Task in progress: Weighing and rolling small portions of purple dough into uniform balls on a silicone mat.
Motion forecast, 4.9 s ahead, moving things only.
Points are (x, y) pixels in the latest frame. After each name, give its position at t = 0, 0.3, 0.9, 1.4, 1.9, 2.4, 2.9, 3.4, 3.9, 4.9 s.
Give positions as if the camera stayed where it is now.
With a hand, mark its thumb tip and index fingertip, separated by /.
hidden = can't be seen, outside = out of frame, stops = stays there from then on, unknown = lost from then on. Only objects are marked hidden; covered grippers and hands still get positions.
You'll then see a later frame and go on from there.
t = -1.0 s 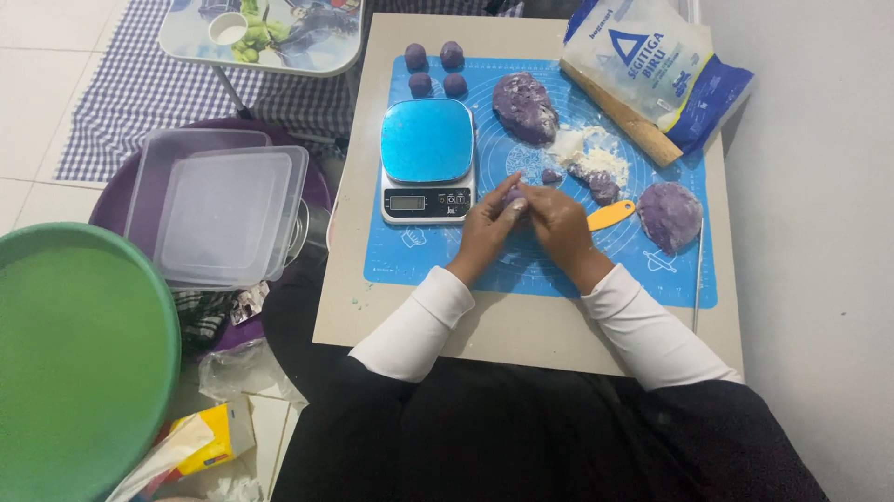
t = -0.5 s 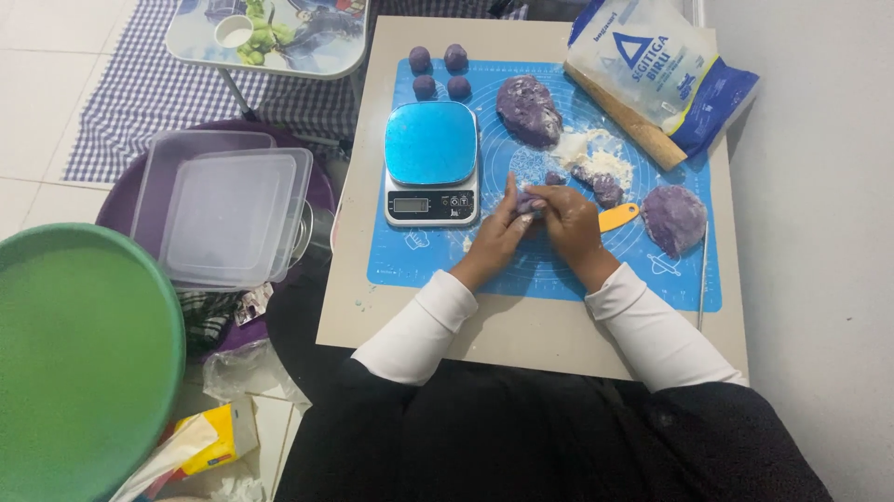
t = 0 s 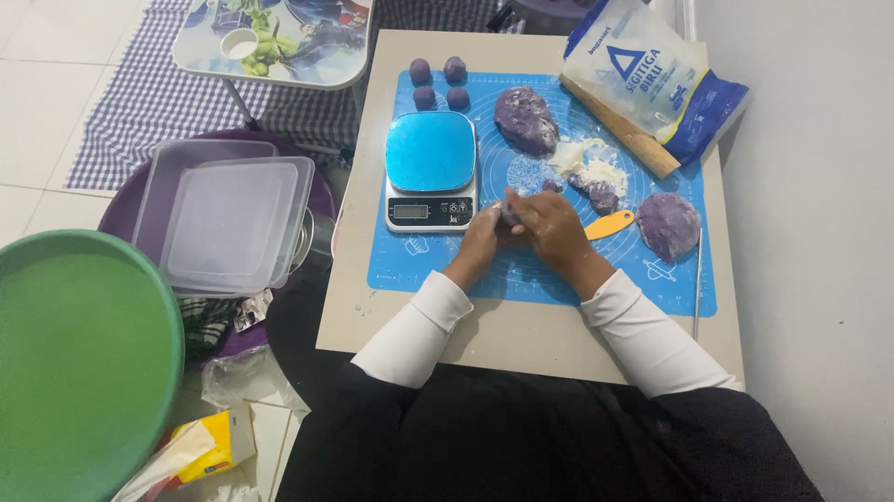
small purple dough ball: (511, 215) (524, 230) (524, 239) (516, 241) (504, 225) (532, 206) (516, 221) (454, 151) (432, 161) (438, 158)
left hand: (505, 204)/(518, 201) (519, 215)/(533, 215) (526, 222)/(538, 229) (516, 218)/(543, 223) (498, 211)/(508, 179) (489, 203)/(527, 187) (441, 186)/(465, 174) (342, 171)/(349, 157) (357, 165)/(365, 154) (447, 175)/(433, 136)
right hand: (507, 228)/(508, 197) (516, 244)/(527, 185) (526, 249)/(541, 165) (520, 224)/(533, 171) (507, 237)/(504, 216) (528, 210)/(527, 192) (508, 231)/(512, 211) (447, 152)/(451, 142) (485, 177)/(474, 179) (497, 220)/(492, 217)

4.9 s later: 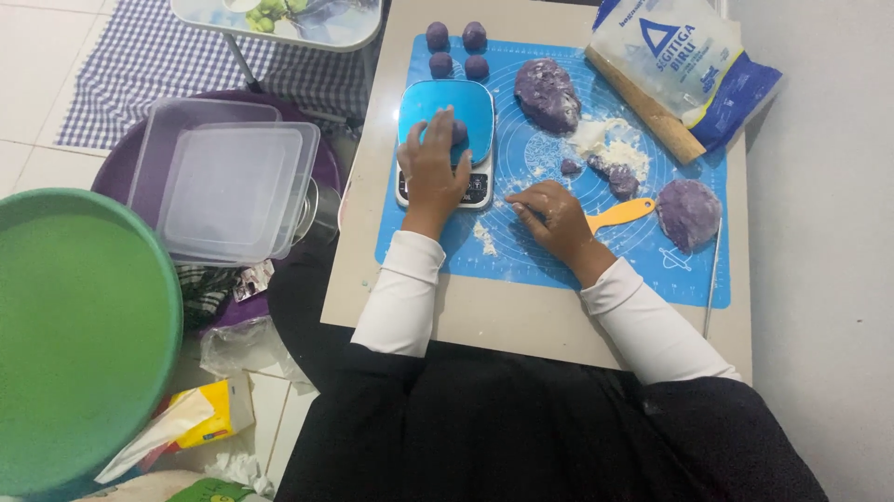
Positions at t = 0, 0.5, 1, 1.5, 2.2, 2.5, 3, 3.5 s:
small purple dough ball: (455, 132) (530, 177) (549, 176) (526, 186) (531, 193) (541, 197) (528, 189) hidden
left hand: (464, 151)/(452, 109) (531, 180)/(534, 170) (527, 189)/(538, 175) (518, 183)/(530, 171) (530, 193)/(529, 168) (533, 191)/(545, 184) (520, 183)/(511, 149) (491, 171)/(507, 148)
right hand: (514, 202)/(509, 198) (533, 196)/(539, 161) (540, 183)/(547, 168) (529, 197)/(527, 187) (534, 192)/(540, 179) (537, 190)/(539, 182) (525, 197)/(525, 171) (510, 222)/(514, 214)

